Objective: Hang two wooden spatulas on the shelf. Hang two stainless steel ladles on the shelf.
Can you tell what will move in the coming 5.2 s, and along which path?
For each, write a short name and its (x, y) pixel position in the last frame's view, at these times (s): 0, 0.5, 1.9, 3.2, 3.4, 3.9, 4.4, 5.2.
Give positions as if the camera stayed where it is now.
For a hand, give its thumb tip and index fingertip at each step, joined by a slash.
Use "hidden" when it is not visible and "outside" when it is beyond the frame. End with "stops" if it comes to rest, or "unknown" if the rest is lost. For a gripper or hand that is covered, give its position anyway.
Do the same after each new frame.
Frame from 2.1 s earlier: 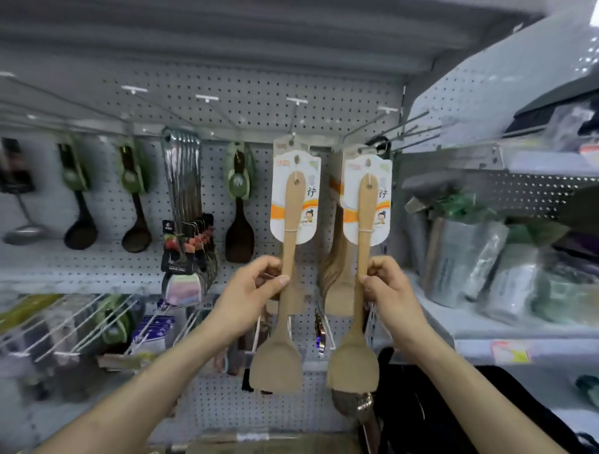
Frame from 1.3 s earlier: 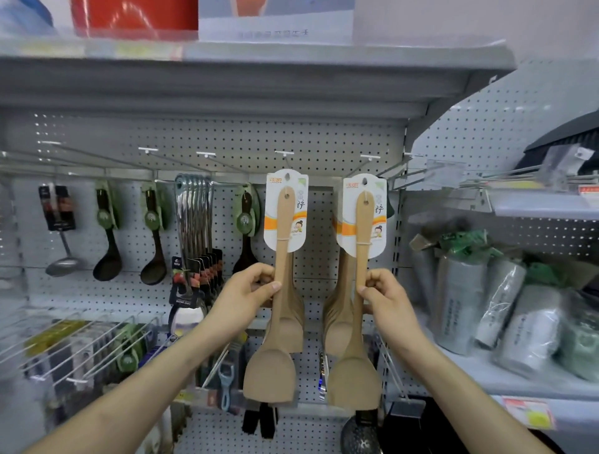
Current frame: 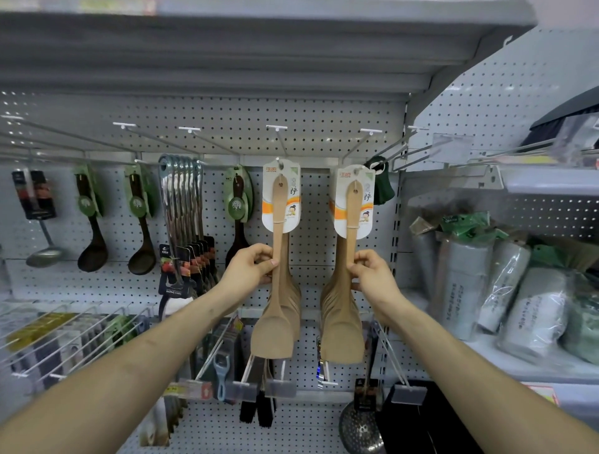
left hand: (274, 262)/(278, 260) (279, 261)/(282, 260) outside outside outside outside outside outside
right hand: (351, 265)/(347, 264) (355, 264)/(352, 260) outside outside outside outside outside outside

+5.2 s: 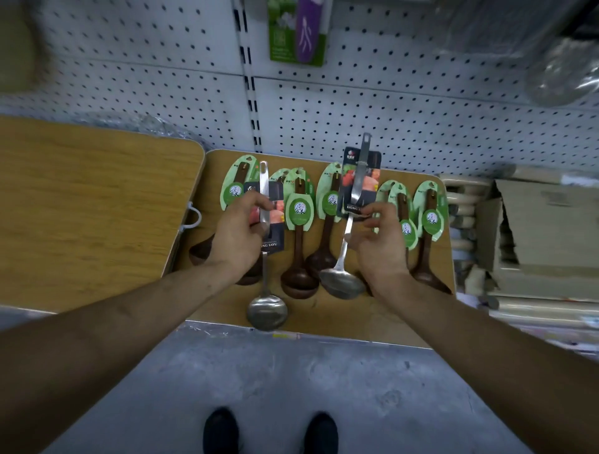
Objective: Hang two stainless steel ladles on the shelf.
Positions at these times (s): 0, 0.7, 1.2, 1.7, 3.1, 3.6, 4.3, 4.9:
stainless steel ladle: (266, 248) (233, 411) hidden hidden hidden hidden hidden hidden
stainless steel ladle: (352, 217) (425, 309) hidden hidden hidden hidden hidden hidden
left hand: (262, 226)/(271, 210) (243, 271)/(267, 167) unknown
right hand: (347, 237)/(362, 211) (411, 366)/(434, 247) unknown

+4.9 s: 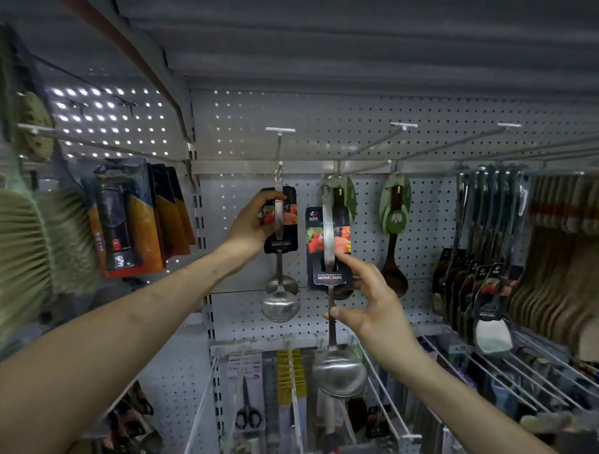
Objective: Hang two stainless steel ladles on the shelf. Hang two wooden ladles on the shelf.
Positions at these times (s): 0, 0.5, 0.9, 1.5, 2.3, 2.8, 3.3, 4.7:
stainless steel ladle: (330, 290) (324, 290) (291, 294) (283, 283) (280, 250) stops
left hand: (276, 222)/(285, 197) (277, 230)/(284, 198) (257, 282)/(263, 244) (267, 352)/(247, 271) (264, 306)/(262, 255) (262, 308)/(259, 259) (255, 346)/(248, 295) outside
right hand: (330, 311)/(336, 254) (326, 312)/(330, 251) (296, 323)/(295, 251) (287, 307)/(284, 245) (287, 269)/(280, 222) (296, 279)/(292, 236) (306, 334)/(299, 297) outside

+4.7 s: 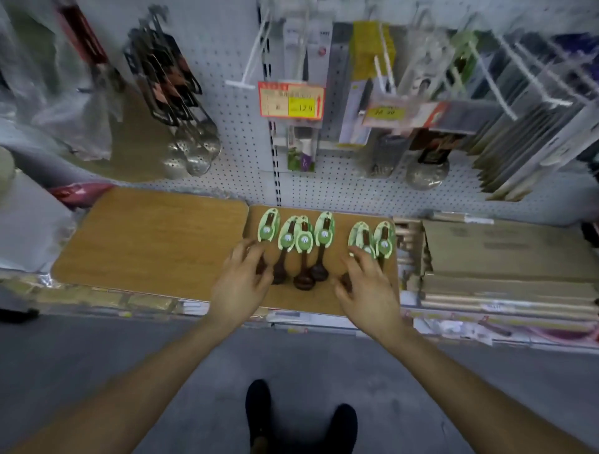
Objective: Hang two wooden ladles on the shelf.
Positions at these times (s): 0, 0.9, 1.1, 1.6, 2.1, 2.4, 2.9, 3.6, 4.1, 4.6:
dark wooden ladle with green card: (304, 254) (304, 254) (304, 254) (304, 254) (300, 255) (302, 263) (302, 288) (271, 313) (367, 154) hidden
dark wooden ladle with green card: (322, 247) (322, 247) (322, 247) (321, 247) (326, 254) (330, 258) (351, 275) (376, 309) outside hidden
left hand: (268, 268)/(265, 246) (297, 261)/(297, 244) (301, 258)/(302, 239) (301, 257)/(306, 235) (301, 254)/(305, 234) (304, 263)/(306, 243) (305, 283)/(311, 261) (274, 298)/(275, 257) (376, 104)/outside unknown
right hand: (335, 280)/(340, 258) (320, 261)/(325, 246) (320, 255)/(327, 239) (321, 248)/(324, 229) (328, 256)/(324, 230) (329, 261)/(325, 237) (347, 274)/(347, 246) (376, 299)/(387, 261) outside unknown

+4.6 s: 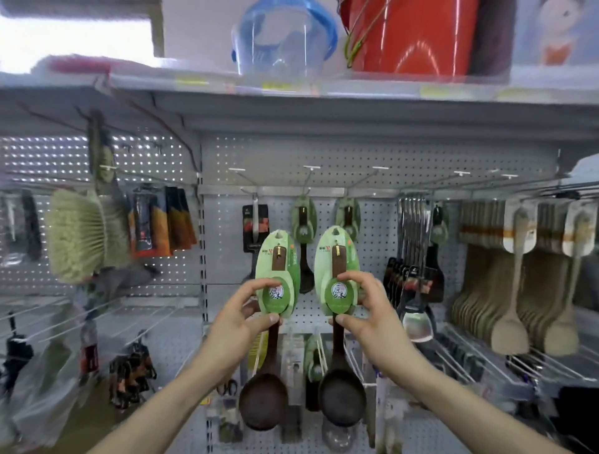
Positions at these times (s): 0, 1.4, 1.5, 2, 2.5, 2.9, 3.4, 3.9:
dark wooden ladle with green card: (274, 328) (256, 294) (254, 294) (250, 296) (276, 287) (299, 284) (306, 260) (308, 263)
dark wooden ladle with green card: (338, 324) (304, 250) (306, 249) (303, 247) (301, 243) hidden hidden hidden
left hand: (277, 318)/(277, 283) (259, 283)/(258, 254) (257, 283)/(256, 254) (252, 284)/(252, 255) (278, 274)/(274, 251) (301, 270)/(299, 247) (296, 290)/(307, 259) (299, 291)/(311, 261)
right hand: (339, 317)/(338, 277) (312, 252)/(305, 216) (315, 251)/(306, 217) (313, 252)/(305, 218) (305, 245)/(306, 223) (301, 252)/(302, 225) (307, 236)/(309, 208) (308, 238)/(309, 211)

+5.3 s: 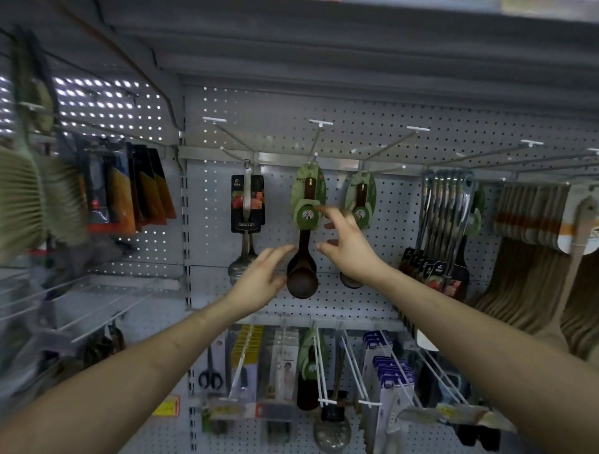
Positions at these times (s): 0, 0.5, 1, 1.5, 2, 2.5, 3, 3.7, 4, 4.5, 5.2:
left hand: (281, 277)/(292, 246) (268, 350)/(270, 310) outside outside outside outside outside outside outside outside outside
right hand: (319, 243)/(314, 208) (297, 333)/(298, 295) outside outside outside outside outside outside outside outside outside

